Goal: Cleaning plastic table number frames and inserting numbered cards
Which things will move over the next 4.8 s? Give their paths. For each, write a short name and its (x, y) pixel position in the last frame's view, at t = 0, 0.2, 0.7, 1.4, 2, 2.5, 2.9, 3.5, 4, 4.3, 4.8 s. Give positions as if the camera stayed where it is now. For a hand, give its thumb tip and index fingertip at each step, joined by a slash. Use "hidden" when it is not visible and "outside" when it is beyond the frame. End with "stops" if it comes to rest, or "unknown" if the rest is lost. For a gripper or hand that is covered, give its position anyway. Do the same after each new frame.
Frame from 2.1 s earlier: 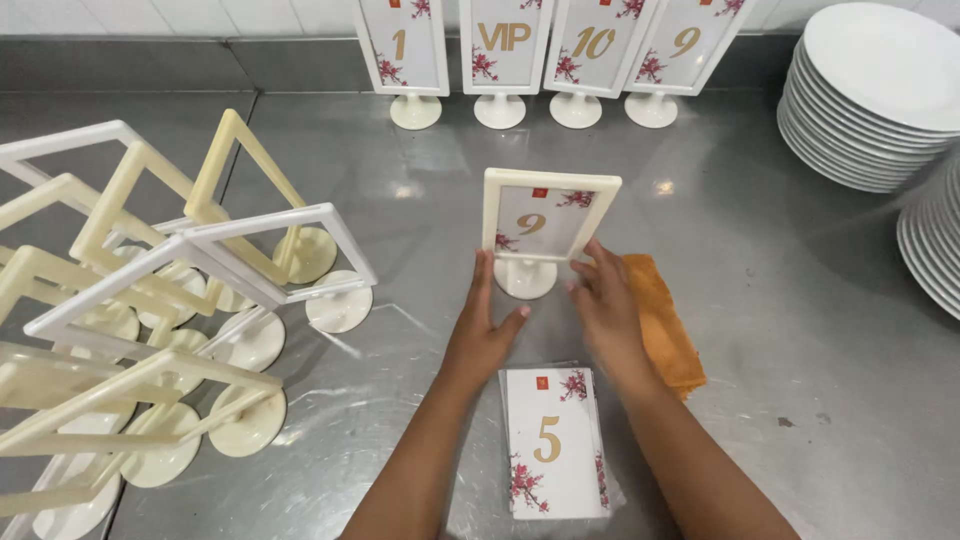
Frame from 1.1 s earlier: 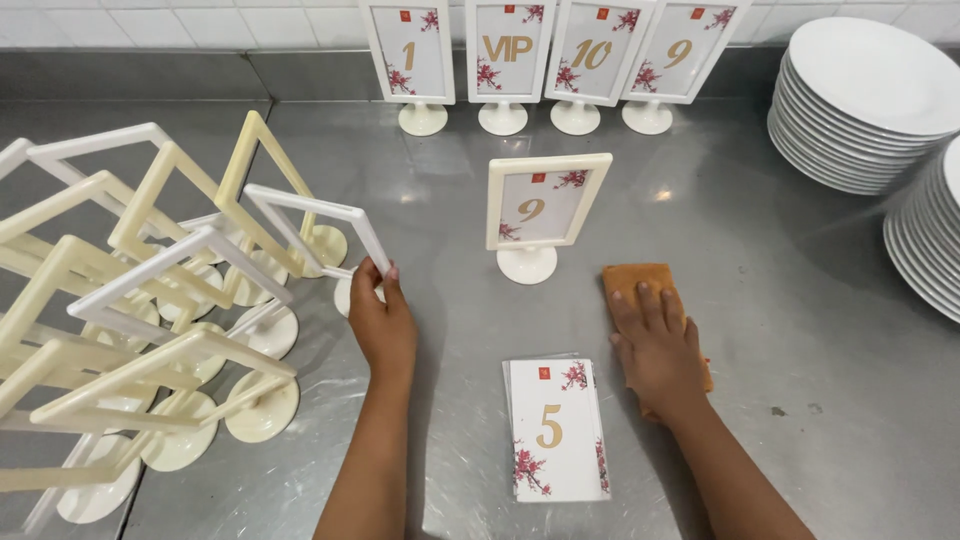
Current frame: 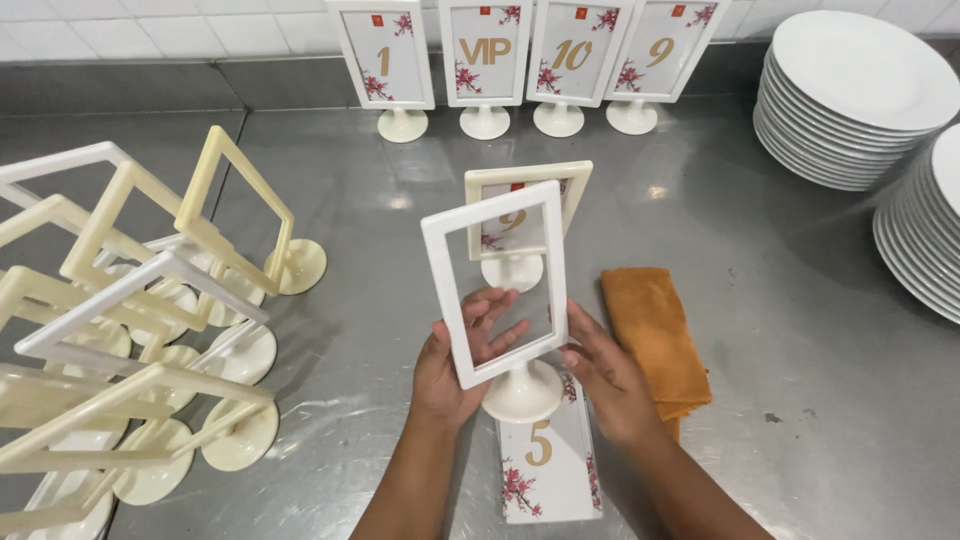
white plastic stand frame: (501, 297) (482, 300) (487, 310) (490, 311) (491, 302) (474, 306) (493, 312) (500, 315) (493, 311) stops
orange cloth: (655, 342) (655, 342) (646, 332) (521, 408) (535, 393) (549, 373) (522, 390) (501, 400) (495, 396) (541, 373) (529, 375)
left hand: (440, 324)/(486, 310) (422, 321)/(489, 270) (413, 336)/(501, 286) (407, 331)/(509, 292) (418, 323)/(509, 286) (413, 322)/(492, 285) (425, 322)/(508, 291) (434, 323)/(526, 305) (435, 329)/(522, 296) (422, 334)/(519, 298) (426, 334)/(520, 293)
right hand: (566, 355)/(567, 303) (546, 369)/(554, 306) (617, 328)/(625, 282) (521, 420)/(481, 417) (544, 394)/(510, 388) (559, 372)/(536, 376) (531, 396)/(514, 395) (514, 407)/(491, 407) (525, 414)/(485, 406) (560, 378)/(541, 378) (533, 401)/(528, 366)

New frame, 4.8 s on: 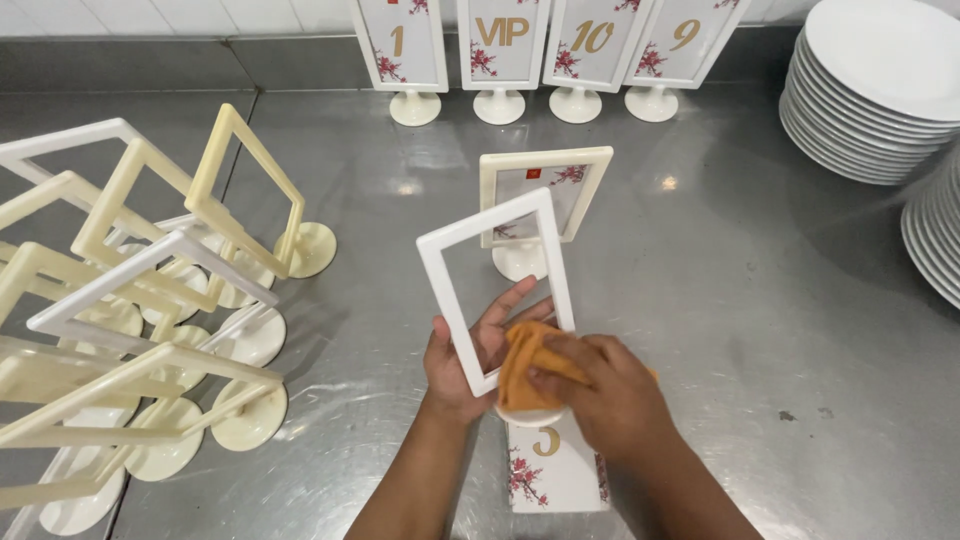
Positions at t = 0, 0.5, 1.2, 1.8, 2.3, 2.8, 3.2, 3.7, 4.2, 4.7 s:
white plastic stand frame: (501, 301) (525, 318) (510, 314) (518, 318) (519, 309) (534, 319) (541, 326) (549, 325) (543, 327) (530, 316)
orange cloth: (543, 368) (579, 288) (563, 285) (570, 283) (586, 293) (599, 251) (562, 251) (528, 268) (560, 246) (495, 295)
left hand: (438, 322)/(534, 283) (450, 336)/(551, 292) (432, 330)/(537, 283) (442, 322)/(543, 286) (445, 318)/(538, 280) (470, 339)/(551, 292) (470, 340)/(558, 297) (483, 326)/(557, 305) (469, 320)/(566, 304) (482, 309)/(535, 283)
right hand: (544, 393)/(540, 357) (605, 313)/(583, 265) (574, 326)/(568, 273) (584, 316)/(567, 275) (605, 326)/(597, 284) (610, 279)/(598, 239) (585, 288)/(562, 257) (564, 307)/(529, 284) (586, 291)/(562, 253) (539, 334)/(496, 314)

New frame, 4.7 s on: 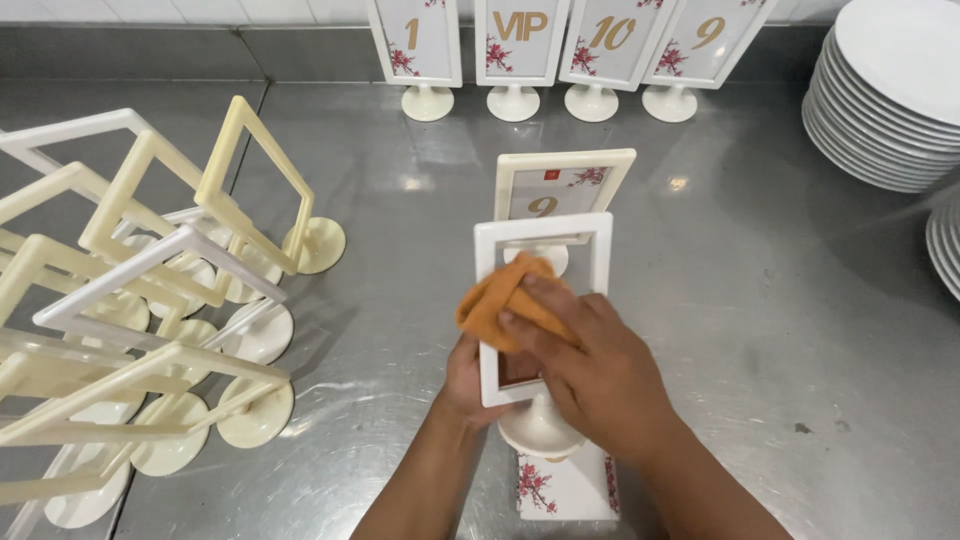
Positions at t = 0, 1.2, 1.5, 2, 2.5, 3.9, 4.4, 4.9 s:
white plastic stand frame: (542, 322) (521, 308) (566, 351) (510, 303) (499, 298) (533, 318) (585, 288) (538, 313)
orange cloth: (510, 305) (479, 355) (548, 295) (488, 375) (557, 365) (681, 342) stops
left hand: (492, 314)/(547, 289) (443, 304)/(536, 274) (494, 336)/(577, 318) (432, 301)/(527, 272) (422, 302)/(517, 267) (494, 376)/(527, 274) (447, 318)/(531, 276) (453, 315)/(566, 295)
right hand: (551, 342)/(508, 321) (528, 392)/(476, 388) (577, 333)/(547, 307) (559, 414)/(478, 396) (590, 381)/(550, 378) (514, 456)/(532, 379) (638, 360)/(616, 319) (621, 343)/(610, 306)

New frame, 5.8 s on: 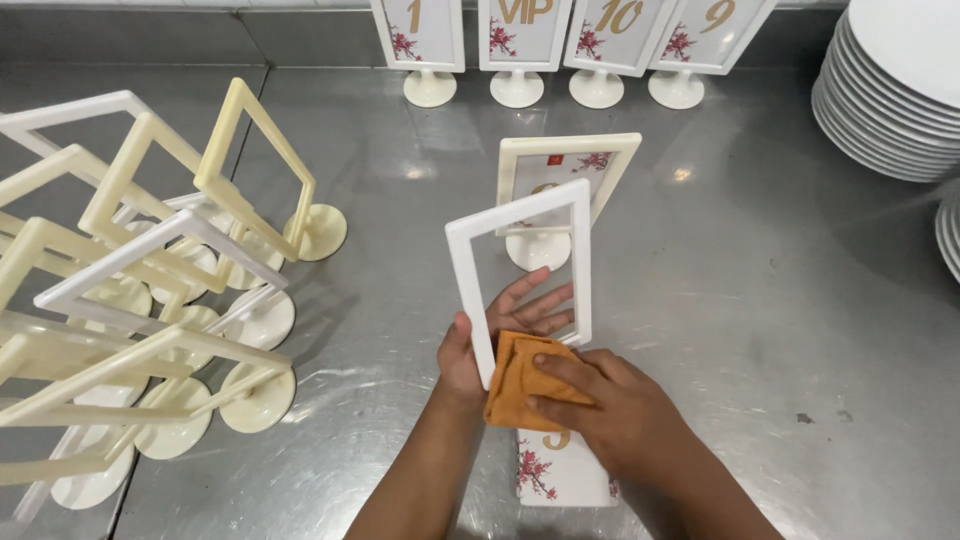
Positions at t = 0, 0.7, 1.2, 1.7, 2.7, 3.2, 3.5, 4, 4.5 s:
orange cloth: (535, 382) (574, 355) (563, 365) (548, 381) (535, 390) (542, 385) (579, 350) (581, 345) (591, 333)
left hand: (461, 317)/(545, 274) (452, 312)/(537, 271) (462, 317)/(540, 271) (466, 316)/(541, 272) (483, 320)/(558, 281) (478, 320)/(556, 280) (452, 308)/(542, 270) (458, 310)/(540, 271) (460, 321)/(548, 276)
right hand: (556, 406)/(536, 400) (605, 366)/(572, 364) (593, 378)/(565, 375) (576, 391)/(547, 389) (568, 411)/(526, 404) (571, 407)/(533, 402) (611, 366)/(575, 360) (610, 363)/(578, 355) (613, 367)/(586, 334)

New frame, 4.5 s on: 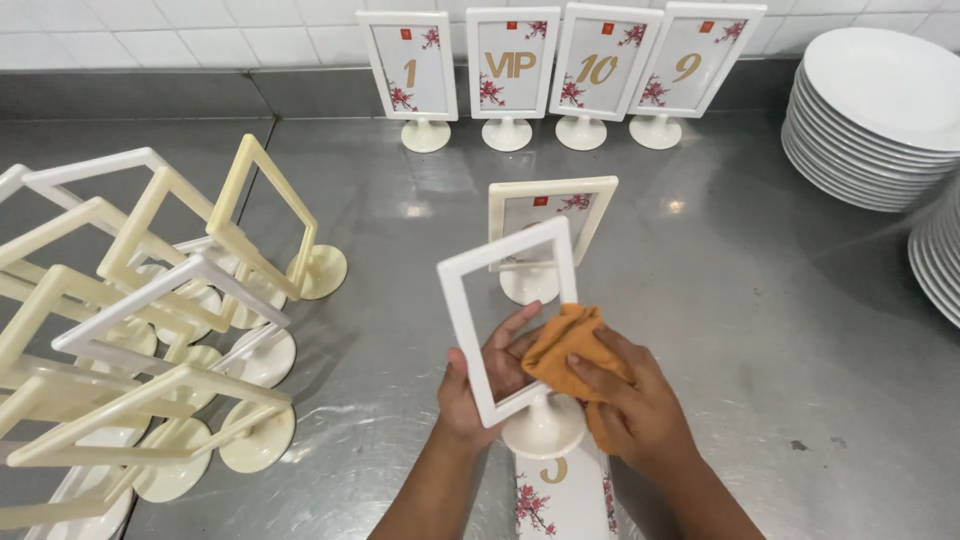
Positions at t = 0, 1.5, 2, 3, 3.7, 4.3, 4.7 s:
white plastic stand frame: (516, 330) (531, 340) (536, 342) (569, 366) (567, 366) (538, 342) (573, 369)
orange cloth: (578, 360) (604, 355) (599, 358) (626, 306) (658, 295) (521, 370) (538, 346)
left hand: (453, 352)/(537, 307) (468, 353)/(551, 314) (471, 351)/(557, 316) (514, 381)/(581, 334) (515, 372)/(585, 336) (464, 349)/(555, 317) (498, 370)/(583, 347)
right hand: (604, 394)/(575, 362) (636, 390)/(605, 355) (637, 386)/(604, 356) (644, 345)/(626, 301) (673, 336)/(656, 285) (561, 400)/(511, 398) (575, 381)/(538, 363)

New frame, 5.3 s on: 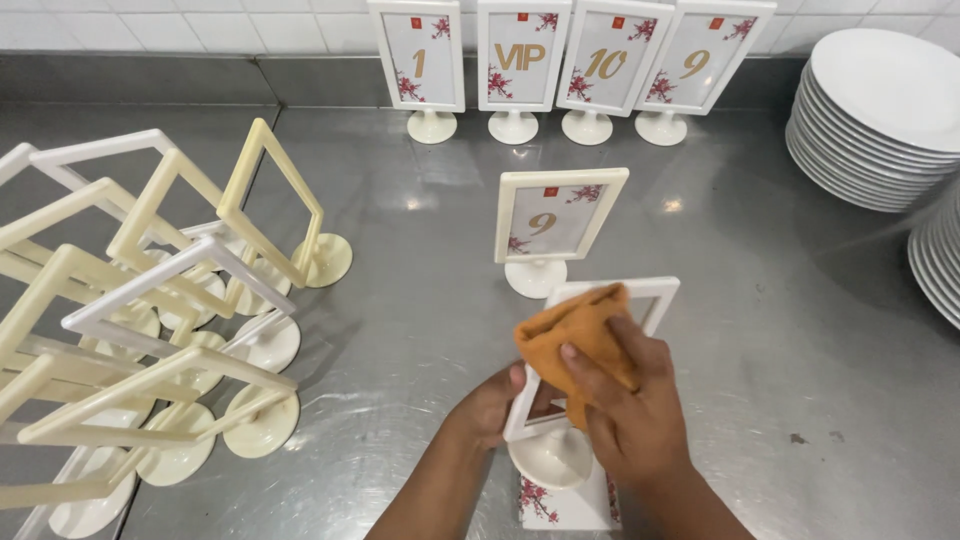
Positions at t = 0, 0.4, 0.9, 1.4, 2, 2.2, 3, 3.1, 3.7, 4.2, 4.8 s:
white plastic stand frame: (585, 372) (558, 339) (540, 327) (493, 309) (508, 311) (521, 288) (562, 226) (567, 215) stops
orange cloth: (574, 341) (522, 382) (529, 410) (662, 314) (676, 334) (676, 334) (676, 334) (676, 334) (676, 334) (676, 334) (649, 334)
cream stand frame with number 9 card: (555, 222) (555, 222) (555, 222) (555, 222) (555, 222) (555, 222) (582, 164) stops
clear plastic sheet: hidden hidden hidden hidden hidden hidden hidden hidden (562, 433) (570, 360) (547, 344)
left hand: (515, 374)/(589, 365) (483, 341)/(566, 306) (474, 335)/(553, 299) (421, 336)/(512, 278) (513, 375)/(469, 274) (501, 334)/(449, 278) (540, 323)/(520, 278) (553, 342)/(542, 304) (539, 388)/(532, 371) (527, 333)/(600, 338) (493, 321)/(565, 303)
right hand: (601, 383)/(570, 351) (565, 414)/(521, 400) (560, 438)/(526, 437) (661, 353)/(653, 308) (531, 388)/(530, 353) (563, 338)/(570, 323) (597, 255)/(597, 244) (600, 249)/(606, 228) (583, 398)/(595, 372) (625, 334)/(625, 317) (644, 344)/(654, 307)

